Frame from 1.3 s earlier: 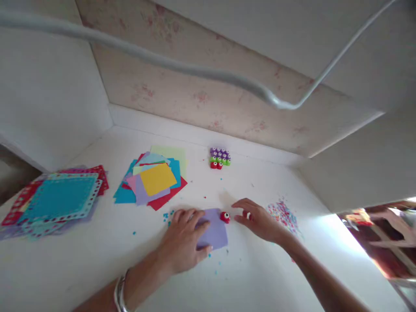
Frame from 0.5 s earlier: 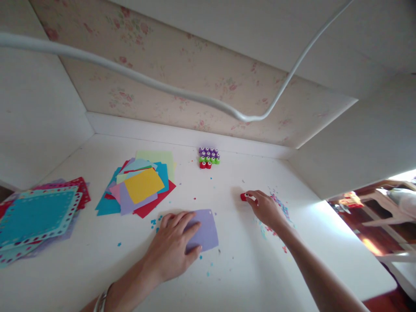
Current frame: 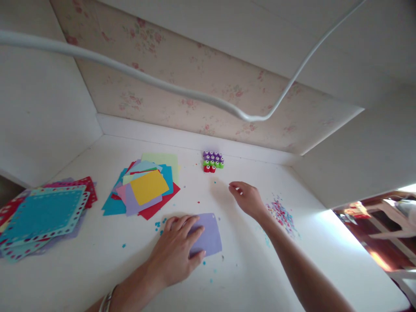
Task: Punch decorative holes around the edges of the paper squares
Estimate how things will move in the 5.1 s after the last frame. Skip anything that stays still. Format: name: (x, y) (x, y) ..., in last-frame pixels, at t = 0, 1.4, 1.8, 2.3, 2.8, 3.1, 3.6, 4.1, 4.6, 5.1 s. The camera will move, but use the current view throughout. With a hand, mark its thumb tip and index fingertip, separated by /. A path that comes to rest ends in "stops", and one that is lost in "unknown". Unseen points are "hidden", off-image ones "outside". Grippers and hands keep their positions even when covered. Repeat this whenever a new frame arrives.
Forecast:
red craft punch: (213, 169) (213, 169) (213, 169) (213, 169) (213, 179) (215, 181) (218, 215) stops
left hand: (201, 252)/(205, 230) (198, 240)/(201, 223) (196, 238)/(201, 221) (194, 239)/(200, 220) (195, 241)/(196, 222) (195, 241)/(198, 221) (195, 240)/(198, 220) (198, 242)/(198, 217) (198, 241)/(199, 217) (194, 232)/(195, 214)
right hand: (232, 187)/(228, 186) (251, 200)/(243, 195) (225, 192)/(219, 187) (220, 182)/(216, 173) (216, 179)/(211, 174) (219, 180)/(215, 181) (219, 212)/(215, 210) (224, 214)/(218, 211) stops

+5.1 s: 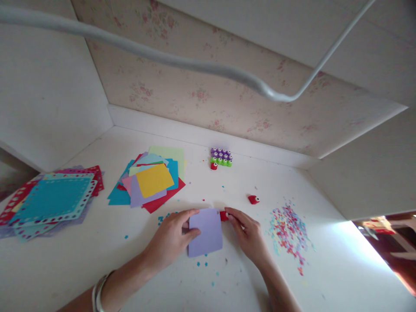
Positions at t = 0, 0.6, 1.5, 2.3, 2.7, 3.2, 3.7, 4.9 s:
left hand: (197, 231)/(199, 212) (197, 231)/(199, 212) (198, 231)/(198, 211) (199, 231)/(200, 211) (200, 231)/(199, 212) (201, 231)/(201, 214) (202, 236)/(204, 221) (208, 254)/(208, 241)
right hand: (230, 216)/(224, 211) (231, 216)/(224, 211) (231, 216)/(224, 211) (230, 216)/(224, 211) (230, 216)/(224, 211) (230, 217)/(224, 212) (227, 215)/(222, 212) (218, 213)/(215, 219)

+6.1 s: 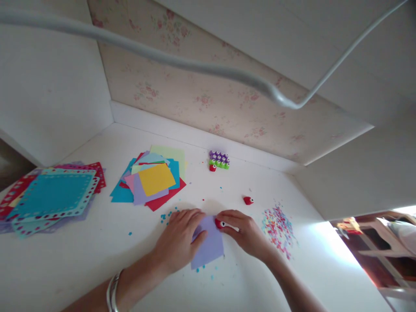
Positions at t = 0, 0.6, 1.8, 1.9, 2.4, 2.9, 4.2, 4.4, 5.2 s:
lavender paper square: (206, 241) (199, 250) (203, 243) (203, 244) (203, 244) (201, 240) (199, 236) stops
red craft punch: (220, 223) (221, 215) (255, 199) stops
red craft punch: (213, 167) (213, 167) (213, 167) (213, 167) (213, 167) (213, 168) (215, 216) stops
left hand: (204, 231)/(207, 217) (201, 226)/(205, 217) (203, 240)/(207, 238) (203, 240)/(207, 238) (202, 240)/(206, 238) (199, 230)/(200, 216) (199, 222)/(198, 220) stops
right hand: (221, 228)/(214, 220) (224, 220)/(218, 212) (258, 201)/(251, 195) (257, 202)/(251, 193) (252, 202)/(247, 197) (220, 171)/(215, 165) (218, 220)/(216, 210) (218, 220)/(217, 210) (215, 223)/(213, 216)

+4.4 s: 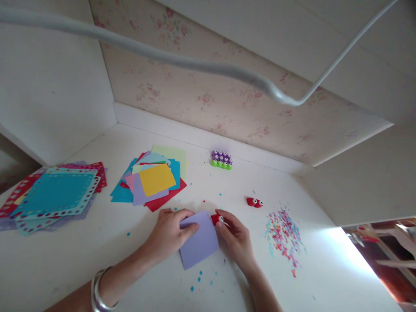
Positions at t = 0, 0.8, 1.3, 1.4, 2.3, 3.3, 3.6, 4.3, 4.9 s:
lavender paper square: (198, 239) (198, 240) (198, 243) (198, 243) (197, 247) (198, 248) (198, 249) (188, 255) (191, 253)
red craft punch: (216, 219) (214, 222) (208, 228) (208, 227) (202, 228) (205, 231) (206, 233) (204, 239) (204, 234)
left hand: (198, 224)/(197, 222) (198, 225)/(197, 222) (196, 231)/(199, 218) (197, 232)/(199, 221) (199, 235)/(199, 233) (199, 237)/(199, 233) (199, 238)/(199, 235) (198, 229)/(200, 216) (198, 223)/(200, 220)
right hand: (217, 223)/(217, 212) (215, 226)/(213, 218) (215, 223)/(210, 219) (216, 221)/(211, 218) (208, 222)/(205, 228) (208, 223)/(204, 233) (208, 223)/(206, 234) (207, 241)/(202, 232) (210, 235)/(204, 230)

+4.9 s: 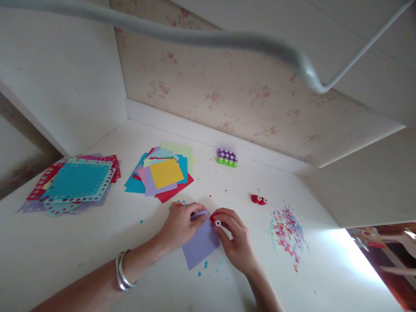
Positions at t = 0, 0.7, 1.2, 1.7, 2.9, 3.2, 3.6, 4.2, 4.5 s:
lavender paper square: (200, 241) (200, 242) (205, 235) (206, 224) (201, 221) (197, 233) (193, 239) (197, 245) (198, 236)
red craft punch: (215, 221) (230, 211) (276, 200) (269, 202) stops
left hand: (206, 215)/(208, 212) (205, 217)/(208, 211) (207, 236)/(209, 231) (210, 235)/(213, 224) (196, 216)/(199, 202) (200, 216)/(198, 209) (208, 220)/(207, 224) (211, 215)/(205, 223) (206, 211)/(207, 214)
right hand: (218, 225)/(212, 220) (230, 214)/(230, 205) (279, 203)/(276, 200) (276, 206)/(273, 193) (215, 212)/(210, 211) (213, 216)/(211, 207) (209, 220)/(208, 211) (213, 216)/(212, 209) (221, 210)/(219, 206)

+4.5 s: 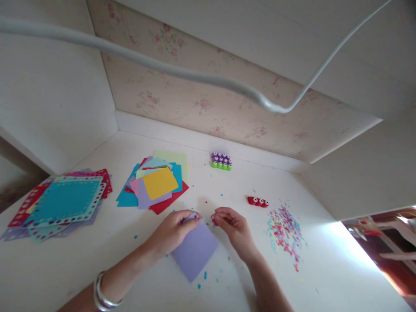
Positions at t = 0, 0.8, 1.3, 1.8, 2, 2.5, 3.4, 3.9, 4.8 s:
lavender paper square: (194, 248) (203, 242) (205, 235) (203, 234) (202, 241) stops
green craft punch: (229, 167) (229, 167) (229, 167) (228, 181) (223, 198) (222, 222) (221, 225) stops
left hand: (200, 220)/(202, 223) (198, 226)/(198, 226) (202, 245)/(204, 230) (199, 239)/(202, 217) (197, 237)/(200, 216) (201, 221)/(200, 218) stops
right hand: (216, 217)/(214, 214) (293, 219)/(290, 216) (236, 171)/(231, 166) (231, 181)/(229, 179) (229, 200)/(225, 196) (227, 226)/(223, 218) (225, 229)/(221, 224) stops

